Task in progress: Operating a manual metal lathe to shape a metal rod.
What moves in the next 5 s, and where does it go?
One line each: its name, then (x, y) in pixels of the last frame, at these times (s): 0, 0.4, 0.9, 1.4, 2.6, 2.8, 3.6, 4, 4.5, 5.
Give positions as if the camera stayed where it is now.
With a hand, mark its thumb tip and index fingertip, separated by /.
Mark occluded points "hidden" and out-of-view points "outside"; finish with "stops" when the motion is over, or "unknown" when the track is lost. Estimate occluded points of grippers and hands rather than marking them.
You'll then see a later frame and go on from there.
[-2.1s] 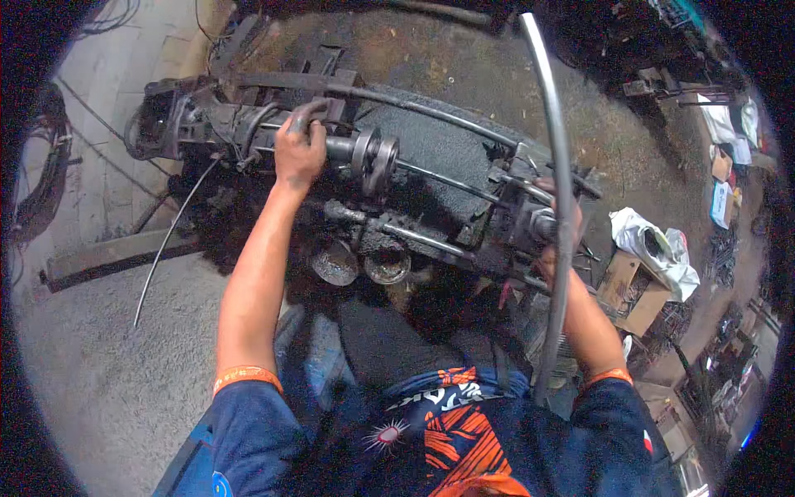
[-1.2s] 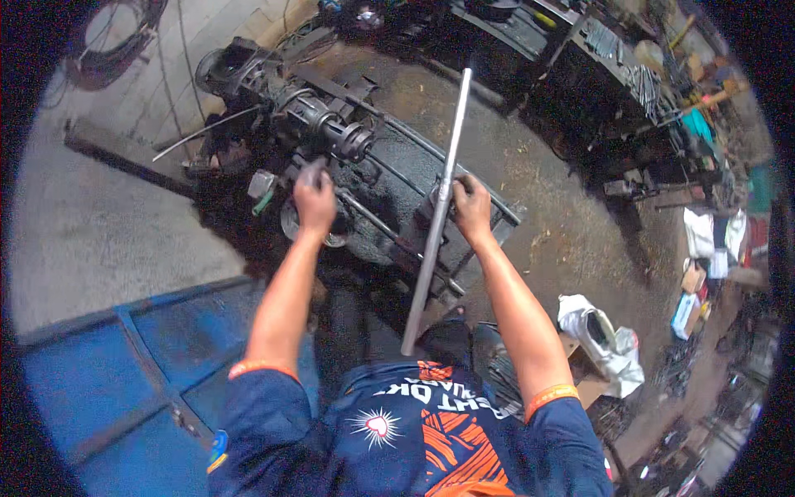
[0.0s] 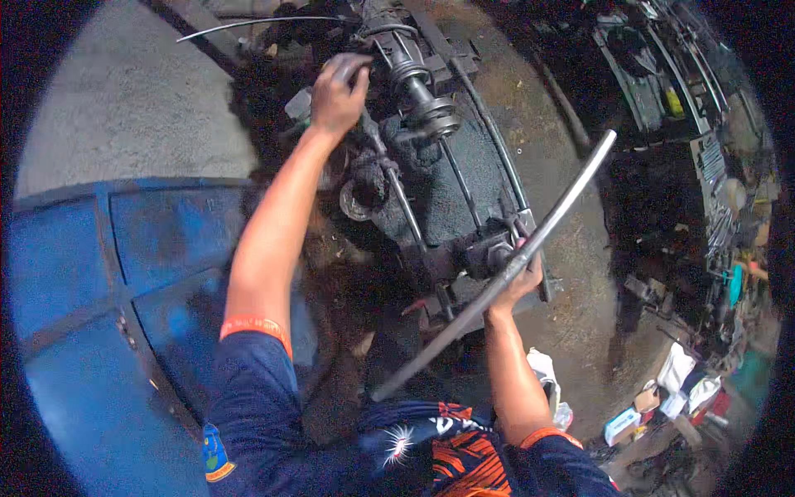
left hand: (366, 69)/(367, 59) (447, 58)/(444, 59) (443, 62)/(442, 58) (458, 271)/(450, 246) (477, 263)/(471, 240) stops
right hand: (523, 243)/(522, 226) (516, 237)/(517, 222) (509, 243)/(508, 228) (502, 242)/(502, 218) (491, 254)/(508, 220) (508, 244)/(508, 221) (504, 250)/(507, 227) (518, 248)/(503, 228) (521, 250)/(503, 234) (510, 248)/(503, 221)

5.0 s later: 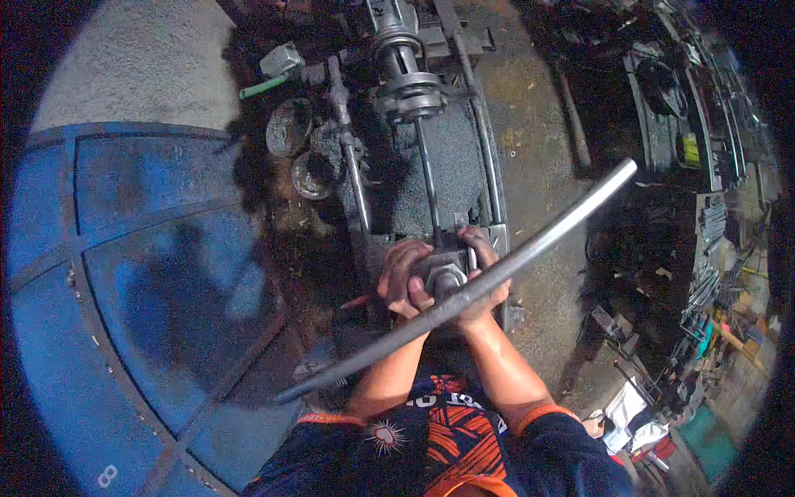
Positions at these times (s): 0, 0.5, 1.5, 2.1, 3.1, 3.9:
sliding vise carriage with long steel T-handle: (447, 282) (449, 267) (457, 271) (447, 272) (450, 267) (446, 264)
left hand: (419, 284)/(422, 252) (425, 276)/(430, 240) (256, 122)/(245, 89) (264, 118)/(270, 79) (266, 124)/(276, 82) (271, 120)/(279, 84)
right hand: (466, 272)/(468, 234) (477, 253)/(469, 229) (481, 242)/(548, 234) (492, 256)/(554, 251) stops

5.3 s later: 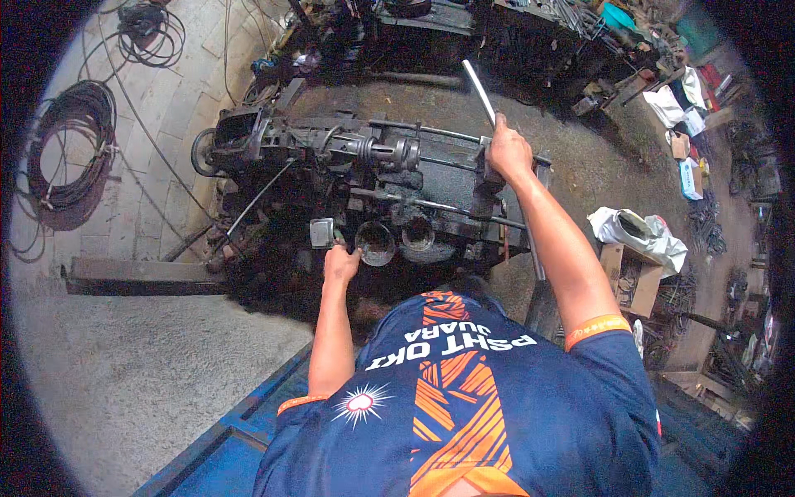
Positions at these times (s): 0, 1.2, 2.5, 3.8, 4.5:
right hand: (498, 140)/(501, 119) (498, 136)/(498, 123) (496, 133)/(495, 121) (491, 128)/(495, 120) (491, 126)/(493, 120)

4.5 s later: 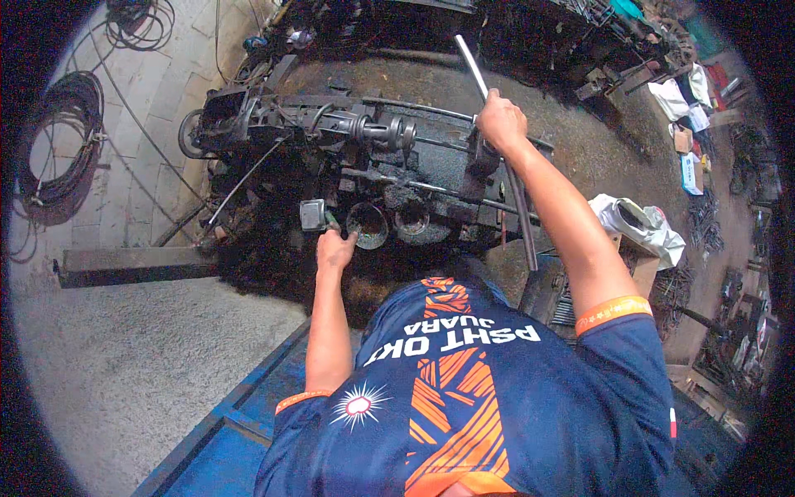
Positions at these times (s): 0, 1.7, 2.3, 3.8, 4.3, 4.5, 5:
right hand: (492, 107)/(495, 101) (482, 109)/(485, 105) (473, 114)/(479, 104) unknown

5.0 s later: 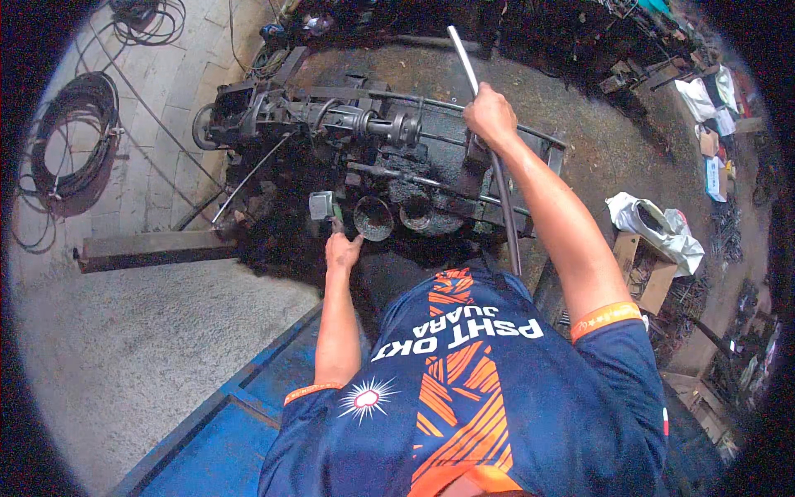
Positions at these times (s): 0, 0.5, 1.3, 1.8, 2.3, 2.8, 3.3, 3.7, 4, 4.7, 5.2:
long thin metal rod: (248, 176) (248, 176) (248, 176) (251, 167) (249, 141) (244, 130) (232, 88) (244, 80) (242, 84) (237, 82) (229, 81)
black spoked pulley wheel: (205, 127) (205, 127) (205, 127) (205, 127) (205, 127) (229, 125) (226, 123) (225, 120) (211, 124) stops
left hand: (360, 231)/(337, 223) (358, 237)/(343, 233) (353, 229)/(348, 230) (253, 185)/(253, 177) (205, 117)/(199, 107) (236, 103)/(231, 89) (233, 99)/(229, 88) (230, 103)/(231, 94) (211, 117)/(208, 106) (219, 114)/(217, 100) (218, 116)/(214, 102)
right hand: (478, 102)/(482, 96) (476, 103)/(483, 95) (453, 105)/(460, 77) (261, 161)/(257, 171) (253, 138)/(255, 141) (256, 134)/(267, 126) (246, 97)/(248, 99) (259, 84)/(262, 85) (257, 88)/(261, 89) (252, 93)/(257, 94) (246, 95)/(250, 94)

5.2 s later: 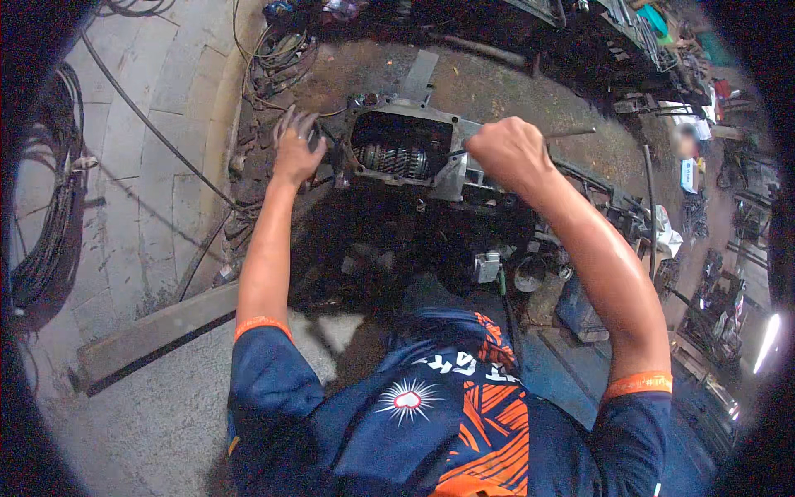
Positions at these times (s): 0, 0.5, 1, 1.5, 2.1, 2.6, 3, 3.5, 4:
green switch lever: (502, 281) (502, 281) (502, 281) (502, 281) (502, 281) (502, 281) (501, 280) (521, 279) (529, 286)
long thin metal rod: (512, 140) (520, 162) (533, 267) (532, 271) (508, 269) (499, 271) stops
left hand: (320, 138)/(312, 113) (324, 130)/(313, 112) (403, 178)/(404, 164) (513, 259)/(518, 246) (503, 265)/(499, 242) (487, 280)/(481, 273) (486, 273)/(482, 270) (498, 267)/(505, 266) (512, 282)/(505, 276)
right hand: (487, 152)/(489, 151) (509, 167)/(505, 164) (532, 286)/(531, 274) (525, 275)/(524, 259) (570, 259)/(567, 239) (635, 213)/(635, 195) stops

